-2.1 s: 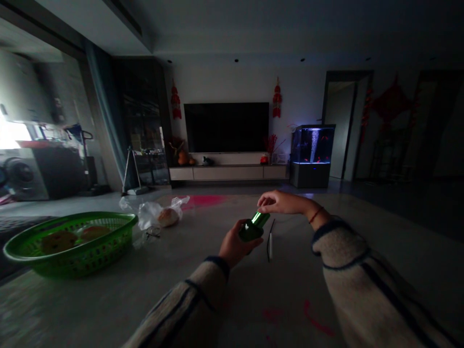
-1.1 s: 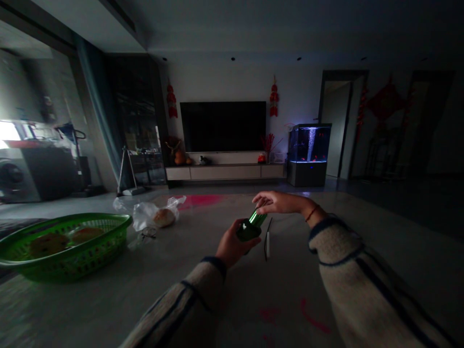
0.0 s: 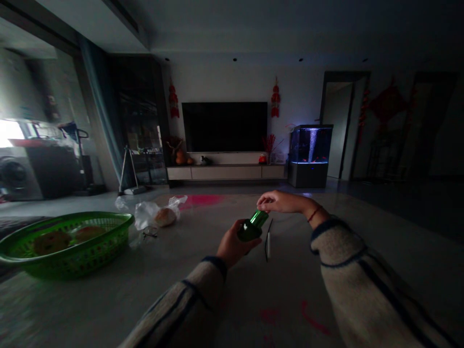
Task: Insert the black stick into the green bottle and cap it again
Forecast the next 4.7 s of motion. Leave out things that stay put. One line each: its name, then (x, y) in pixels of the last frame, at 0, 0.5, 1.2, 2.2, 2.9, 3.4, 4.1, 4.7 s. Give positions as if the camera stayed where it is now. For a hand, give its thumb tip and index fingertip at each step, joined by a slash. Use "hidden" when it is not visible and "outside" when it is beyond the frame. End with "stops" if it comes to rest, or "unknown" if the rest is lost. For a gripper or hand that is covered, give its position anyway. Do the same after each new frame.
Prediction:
right hand: (258, 211)/(257, 209) (263, 219)/(257, 210) (261, 217)/(258, 211) (261, 215)/(259, 212) (263, 220)/(255, 211) (264, 221)/(256, 213) (262, 220)/(256, 213) (261, 223)/(255, 214)

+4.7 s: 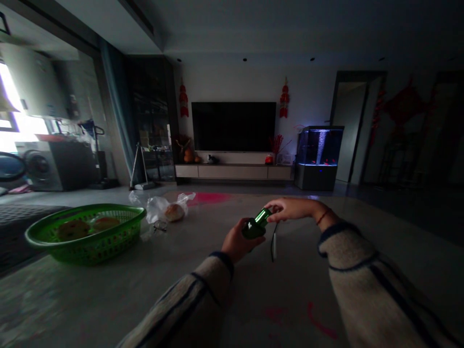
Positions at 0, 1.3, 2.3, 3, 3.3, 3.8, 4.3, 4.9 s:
right hand: (268, 222)/(262, 213) (270, 221)/(261, 213) (270, 221)/(259, 211) (268, 219)/(260, 208) (267, 216)/(260, 208) (265, 216)/(265, 215) (262, 209)/(261, 205) (267, 218)/(259, 206)

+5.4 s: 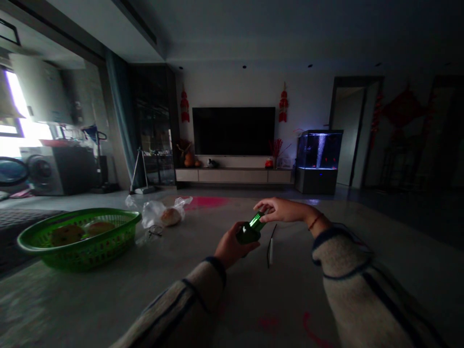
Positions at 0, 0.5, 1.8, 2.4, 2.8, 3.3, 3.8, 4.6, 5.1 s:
shiny green bottle cap: (257, 221) (258, 220) (265, 224) (266, 225) (263, 223) (257, 224) (251, 221) (247, 221) (247, 223)
left hand: (258, 245)/(249, 226) (256, 245)/(247, 226) (249, 230)/(240, 219) (248, 238)/(239, 226) (250, 235)/(234, 214) (254, 236)/(248, 221) (249, 232)/(243, 218) (245, 228)/(243, 214) (249, 231)/(248, 216)
right hand: (261, 222)/(253, 212) (263, 220)/(256, 213) (267, 224)/(261, 217) (268, 225)/(262, 220) (265, 223)/(260, 217) (262, 225)/(256, 218) (259, 221)/(256, 215) (256, 219)/(254, 215) (253, 227)/(249, 219)

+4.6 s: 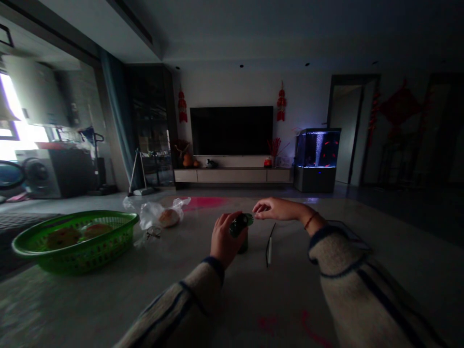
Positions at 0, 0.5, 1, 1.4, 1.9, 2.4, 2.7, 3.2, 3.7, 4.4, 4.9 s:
shiny green bottle cap: (245, 220) (245, 223) (257, 220) (291, 227) (295, 232) stops
short white stick: (270, 251) (270, 251) (270, 251) (270, 251) (270, 251) (270, 251) (270, 251) (270, 251) (268, 236) (264, 214) (245, 205)
left hand: (244, 228)/(242, 214) (247, 231)/(247, 216) (250, 233)/(244, 212) (245, 230)/(243, 215) (243, 230)/(244, 217) (241, 227)/(241, 215) (240, 227)/(229, 211) (244, 237)/(231, 221) (243, 242)/(233, 224) stops
right hand: (255, 218)/(253, 214) (252, 227)/(248, 219) (259, 221)/(256, 216) (289, 227)/(292, 226) (295, 228)/(297, 232) (298, 229)/(300, 232) (278, 222)/(281, 224) (269, 245)/(273, 246) (269, 244)/(266, 244) (268, 206)/(266, 205) (253, 197)/(251, 197)

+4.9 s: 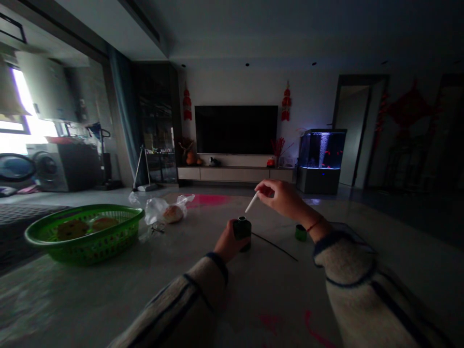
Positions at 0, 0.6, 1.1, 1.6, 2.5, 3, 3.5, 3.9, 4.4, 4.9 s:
short white stick: (252, 202) (250, 208) (249, 206) (249, 210) (245, 218) (244, 219) (245, 216) (244, 218) hidden hidden
right hand: (259, 195)/(256, 195) (256, 198)/(254, 197) (254, 198)/(252, 197) (254, 200)/(252, 200) (247, 218)/(243, 218) (247, 219)/(243, 219) (247, 213)/(244, 214) (245, 216)/(241, 217) (246, 218)/(241, 219) unknown

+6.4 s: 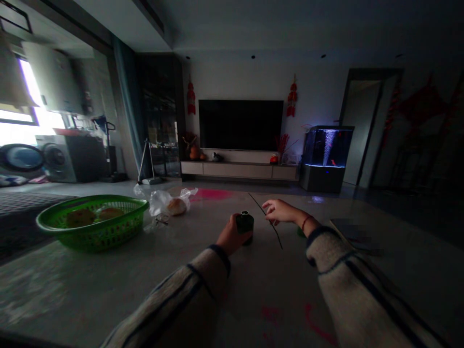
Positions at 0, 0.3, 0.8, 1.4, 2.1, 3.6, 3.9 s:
thin black stick: (268, 217) (270, 190) (264, 178) (258, 200) (254, 204) (259, 195) (260, 195)
right hand: (267, 219)/(261, 210) (267, 193)/(267, 188) (258, 185)/(260, 185) (254, 194)/(256, 193) (255, 203)/(256, 202) (261, 186)/(260, 189) (262, 187)/(262, 190)

